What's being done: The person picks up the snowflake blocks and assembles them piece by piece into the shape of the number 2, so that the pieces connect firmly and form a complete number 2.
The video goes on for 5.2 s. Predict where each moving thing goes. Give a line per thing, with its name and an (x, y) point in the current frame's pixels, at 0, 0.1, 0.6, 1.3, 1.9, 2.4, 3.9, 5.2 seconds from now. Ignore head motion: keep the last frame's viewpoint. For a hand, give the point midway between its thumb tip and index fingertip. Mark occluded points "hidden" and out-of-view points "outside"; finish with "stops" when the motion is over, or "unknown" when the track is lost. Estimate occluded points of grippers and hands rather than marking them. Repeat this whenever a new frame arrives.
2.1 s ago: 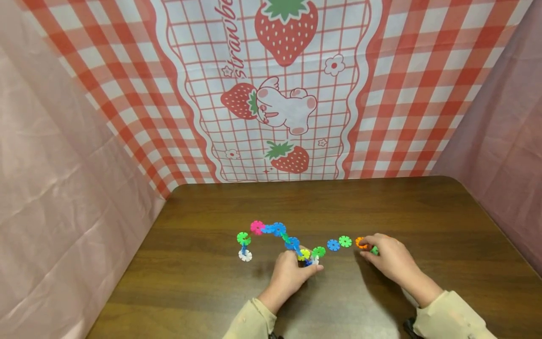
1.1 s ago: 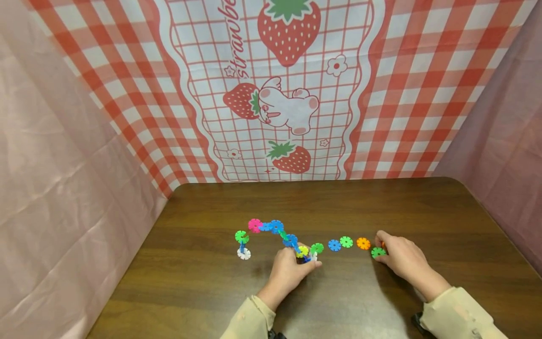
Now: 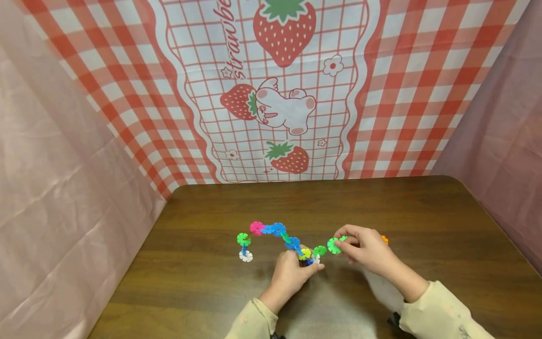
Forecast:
green snowflake block: (335, 246) (332, 245) (328, 250) (328, 251) (327, 251) (322, 245) (320, 245) (325, 250)
orange snowflake block: (384, 240) (384, 240) (384, 240) (384, 240) (384, 240) hidden (367, 244) (331, 240)
right hand: (339, 242) (336, 241) (331, 245) (330, 250) (331, 251) (353, 244) (370, 240) (335, 237)

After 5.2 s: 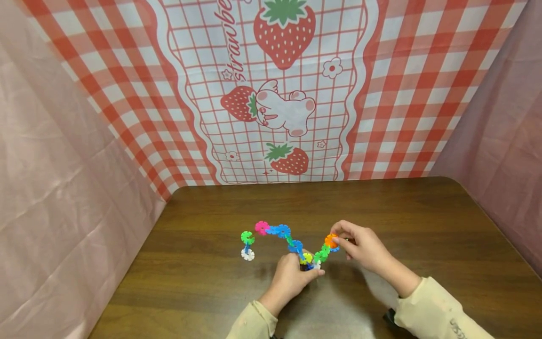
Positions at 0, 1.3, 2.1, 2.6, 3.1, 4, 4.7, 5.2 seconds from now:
green snowflake block: (325, 250) (324, 250) (320, 248) (316, 245) (315, 245) (317, 246) (322, 250) (324, 254)
orange snowflake block: (331, 240) (327, 239) (324, 238) (320, 235) (318, 235) (322, 236) (327, 240) (331, 249)
orange snowflake block: (362, 242) (362, 242) (362, 242) (361, 243) (363, 245) (349, 239) (337, 234) (340, 244)
left hand: (323, 264) (323, 268) (318, 267) stops
right hand: (335, 237) (326, 243) (330, 242) (357, 240) (367, 245) (355, 237) (340, 229) (341, 237)

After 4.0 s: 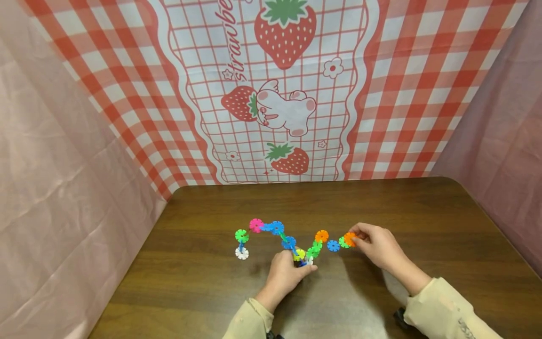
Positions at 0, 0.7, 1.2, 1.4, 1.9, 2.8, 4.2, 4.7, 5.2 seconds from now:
orange snowflake block: (322, 236) (327, 240) (332, 249) (330, 246) (329, 244) (328, 245) (324, 240) stops
orange snowflake block: (350, 239) (337, 234) (341, 244) (338, 242) (337, 237) (335, 240) (330, 233) stops
green snowflake block: (343, 242) (343, 242) hidden hidden hidden hidden (348, 249) (350, 251) (345, 234)
right hand: (355, 237) (340, 229) (341, 237) (338, 234) (339, 236) (339, 236) (351, 249) (355, 249) (350, 234)

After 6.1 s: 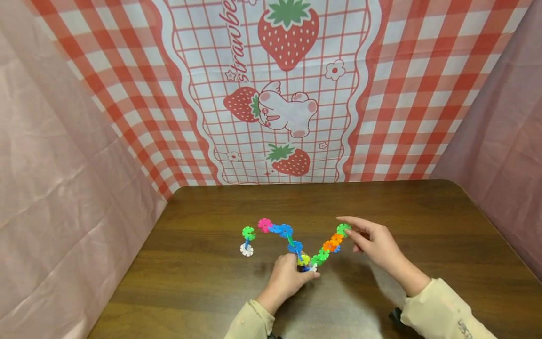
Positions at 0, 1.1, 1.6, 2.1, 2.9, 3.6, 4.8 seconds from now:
blue snowflake block: (337, 250) (337, 250) (337, 250) (337, 250) (337, 250) (338, 253) (356, 245)
right hand: (345, 226) (338, 235) (335, 237) (339, 241) (342, 237) (339, 252) (359, 240)

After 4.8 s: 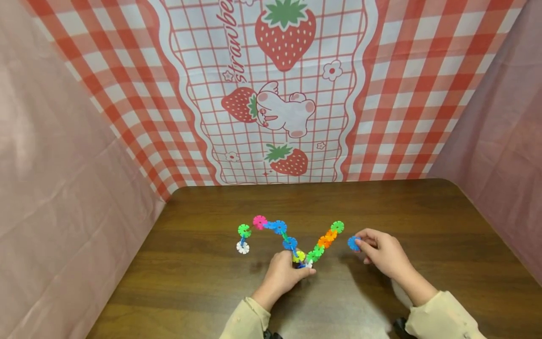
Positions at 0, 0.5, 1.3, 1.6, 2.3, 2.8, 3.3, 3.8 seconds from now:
multicolored snowflake block assembly: (290, 244) (293, 247) (297, 249) (297, 250) (298, 250) (296, 247) (300, 237) (309, 236)
green snowflake block: (318, 250) (322, 254) (323, 258) (324, 259) (324, 258) (323, 257) (325, 258) (326, 263)
orange snowflake block: (324, 242) (328, 246) (331, 252) (330, 251) (331, 251) (331, 250) (334, 251) (335, 261)
orange snowflake block: (331, 235) (335, 240) (339, 248) (338, 246) (338, 245) (338, 245) (343, 248) (346, 259)
green snowflake block: (337, 227) (342, 232) (348, 243) (346, 239) (345, 237) (346, 237) (351, 241) (355, 256)
blue snowflake block: (354, 244) (356, 228) (357, 238) (356, 234) (353, 230) (354, 232) (360, 237) hidden
right hand: (357, 239) (360, 224) (356, 232) (356, 229) (357, 230) (361, 230) (361, 229) (362, 251)

